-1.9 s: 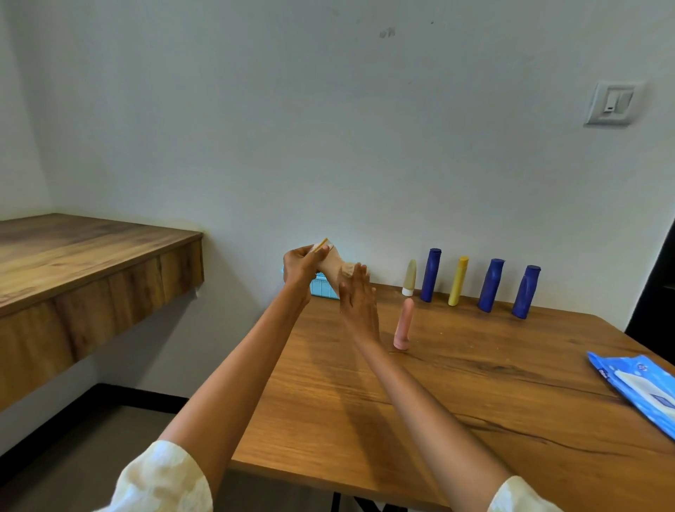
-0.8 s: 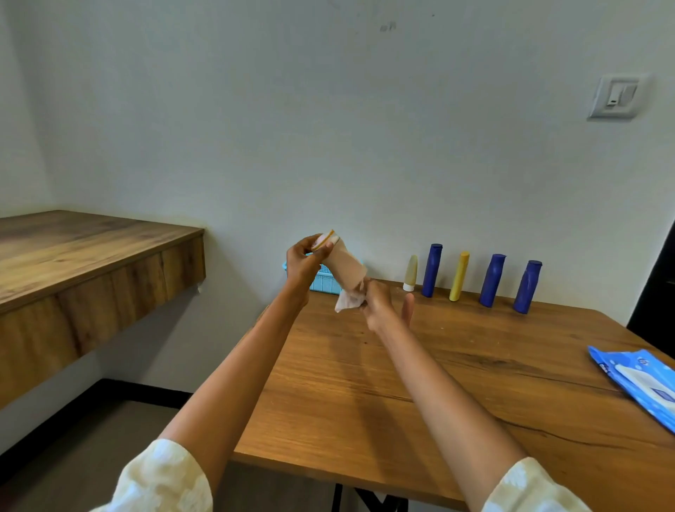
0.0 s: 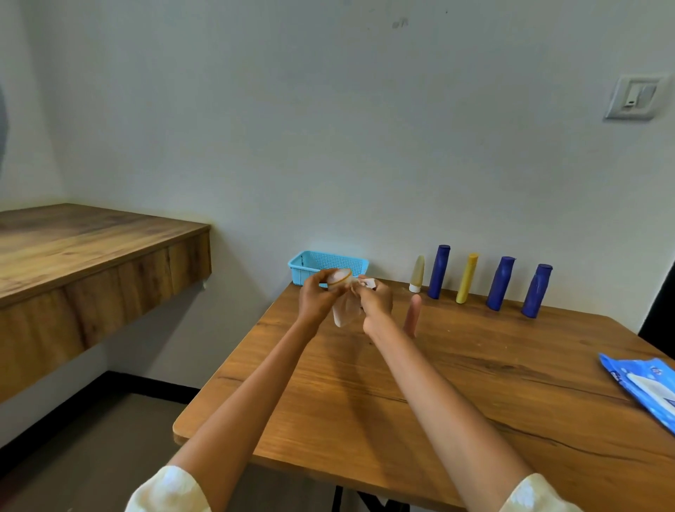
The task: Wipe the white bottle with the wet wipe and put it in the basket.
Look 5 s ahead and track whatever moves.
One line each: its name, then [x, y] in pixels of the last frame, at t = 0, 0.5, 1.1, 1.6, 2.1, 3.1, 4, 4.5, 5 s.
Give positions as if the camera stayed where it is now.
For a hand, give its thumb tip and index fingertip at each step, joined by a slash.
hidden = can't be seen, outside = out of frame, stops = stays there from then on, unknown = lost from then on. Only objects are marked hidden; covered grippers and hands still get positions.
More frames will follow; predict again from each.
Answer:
white bottle: [344, 302] [335, 313] [338, 316] [338, 315] [335, 314] [338, 316] [349, 312] [341, 316] [330, 315]
white wet wipe: [366, 284] [358, 288] [355, 292] [353, 295] [361, 296] [357, 302] [364, 300] [351, 290] [337, 284]
left hand: [349, 282]/[337, 271] [336, 298]/[329, 279] [340, 298]/[336, 276] [341, 301]/[329, 268] [348, 303]/[338, 279] [353, 304]/[338, 282] [370, 317]/[361, 290] [364, 305]/[341, 274] [353, 300]/[324, 269]
right hand: [355, 284]/[356, 278] [354, 290]/[343, 284] [349, 283]/[341, 282] [341, 294]/[342, 296] [353, 291]/[359, 290] [362, 298]/[354, 303] [375, 287]/[365, 289] [357, 284]/[350, 278] [339, 287]/[326, 277]

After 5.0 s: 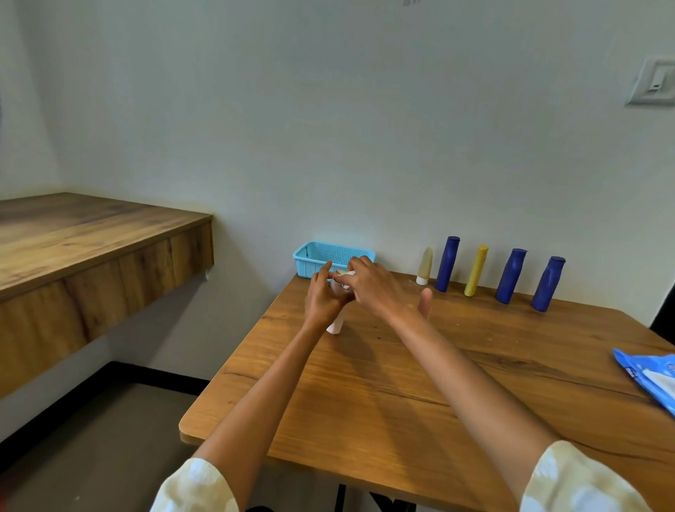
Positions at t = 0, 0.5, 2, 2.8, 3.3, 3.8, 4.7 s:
white bottle: [337, 308] [331, 307] [344, 280] [330, 259] [326, 239] [316, 247] [313, 245]
white wet wipe: [345, 277] [347, 282] [357, 305] [356, 263] [355, 224] [343, 236] [350, 235]
left hand: [361, 294]/[331, 261] [342, 297]/[329, 272] [340, 266]/[334, 250] [337, 246]/[319, 227] [328, 231]/[323, 216] [317, 242]/[319, 229] [322, 239]/[311, 218]
right hand: [347, 281]/[333, 270] [351, 287]/[341, 275] [360, 292]/[354, 295] [358, 259]/[353, 258] [357, 224]/[355, 221] [344, 235]/[342, 234] [353, 241]/[354, 232]

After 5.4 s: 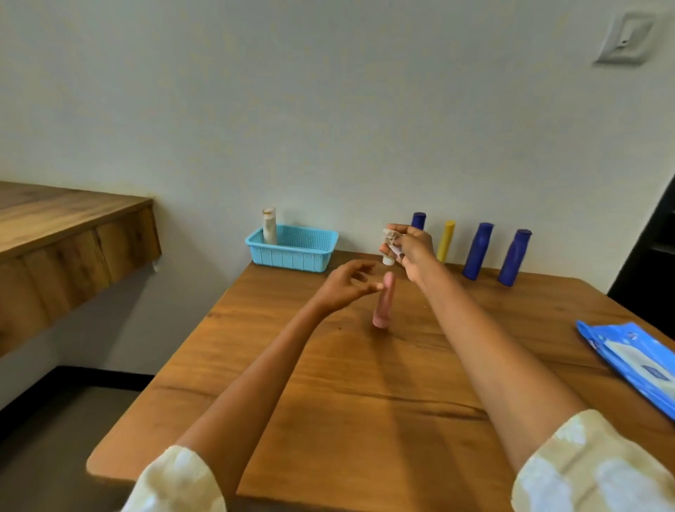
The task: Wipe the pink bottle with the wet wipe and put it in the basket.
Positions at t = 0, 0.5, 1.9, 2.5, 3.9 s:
white wet wipe: [393, 242] [407, 250] [375, 201] [370, 201] [357, 180]
pink bottle: [384, 300] [387, 296] [355, 198] [351, 193] [322, 171]
left hand: [383, 287]/[376, 263] [385, 325]/[376, 302] [356, 214]/[350, 191] [357, 206]/[347, 189] [334, 185]/[319, 171]
right hand: [395, 244]/[386, 232] [405, 250]/[401, 240] [367, 199]/[376, 190] [363, 200]/[363, 191] [348, 181]/[349, 172]

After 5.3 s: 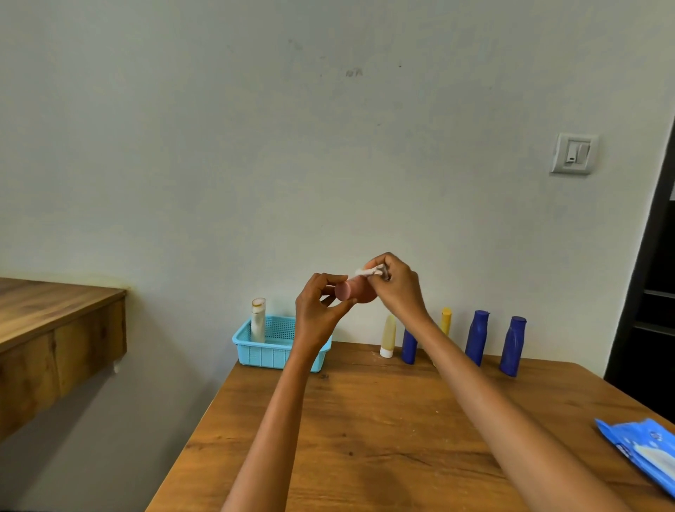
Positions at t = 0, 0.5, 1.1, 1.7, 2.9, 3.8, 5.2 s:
white wet wipe: [372, 272] [383, 273] [387, 276] [376, 277] [352, 274] [376, 278] [361, 264]
left hand: [355, 299]/[344, 279] [356, 301]/[345, 275] [351, 288]/[336, 271] [337, 283]/[330, 288] [345, 290]/[354, 305] [351, 298]/[361, 310] [354, 298]/[359, 308]
right hand: [370, 269]/[369, 265] [382, 270]/[380, 263] [392, 278]/[389, 264] [379, 284]/[381, 266] [357, 285]/[352, 266] [383, 282]/[387, 267] [367, 277]/[371, 255]

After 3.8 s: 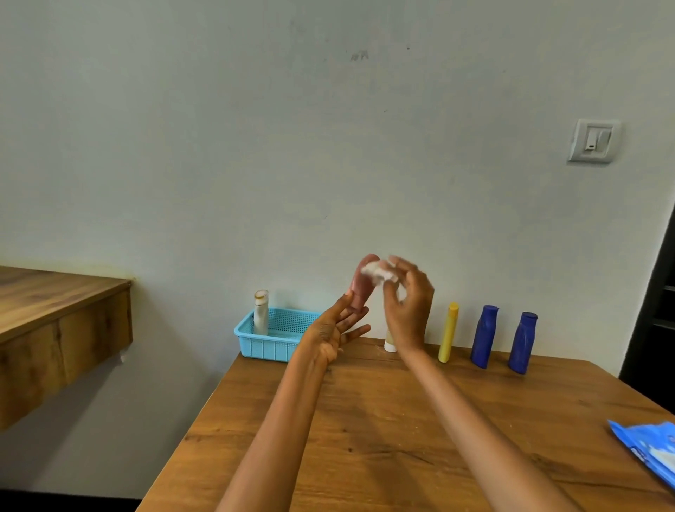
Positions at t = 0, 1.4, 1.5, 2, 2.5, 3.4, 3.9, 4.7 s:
white wet wipe: [379, 271] [363, 256] [357, 264] [354, 275] [362, 256] [358, 291] [342, 280] [361, 315]
pink bottle: [363, 282] [357, 285] [354, 288] [360, 275] [362, 284] [345, 270] [334, 267] [352, 271]
left hand: [352, 292]/[363, 304] [355, 292]/[361, 302] [350, 293]/[356, 303] [349, 288]/[351, 300] [352, 294]/[350, 306] [338, 288]/[345, 297] [340, 287]/[349, 296] [364, 291]/[348, 290]
right hand: [385, 275]/[390, 260] [369, 270]/[374, 247] [361, 283]/[363, 259] [364, 305]/[350, 273] [375, 266]/[367, 249] [358, 288]/[347, 289] [347, 286]/[345, 272] [355, 294]/[348, 298]

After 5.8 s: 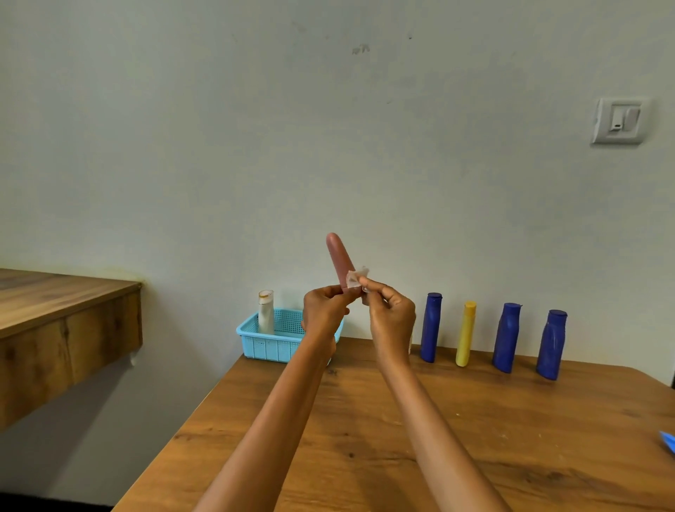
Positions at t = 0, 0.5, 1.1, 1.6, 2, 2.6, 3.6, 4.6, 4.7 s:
white wet wipe: [358, 279] [371, 290] [378, 277] [377, 272] [374, 262] [397, 275] [365, 270] [380, 300] [390, 291]
pink bottle: [342, 263] [359, 267] [362, 268] [359, 264] [364, 269] [380, 292] [357, 291] [362, 296] [371, 297]
left hand: [362, 284]/[357, 288] [372, 286]/[365, 291] [377, 288]/[374, 295] [369, 283]/[369, 289] [373, 297]/[374, 308] [372, 310]/[363, 309] [361, 286]/[350, 281] [376, 292]/[365, 282] [379, 296]/[369, 280]
right hand: [368, 285]/[362, 274] [374, 283]/[361, 281] [363, 283]/[370, 258] [360, 282]/[373, 259] [364, 282]/[373, 247] [392, 278]/[404, 262] [361, 287]/[355, 274] [383, 278]/[379, 280] [403, 271]/[397, 270]

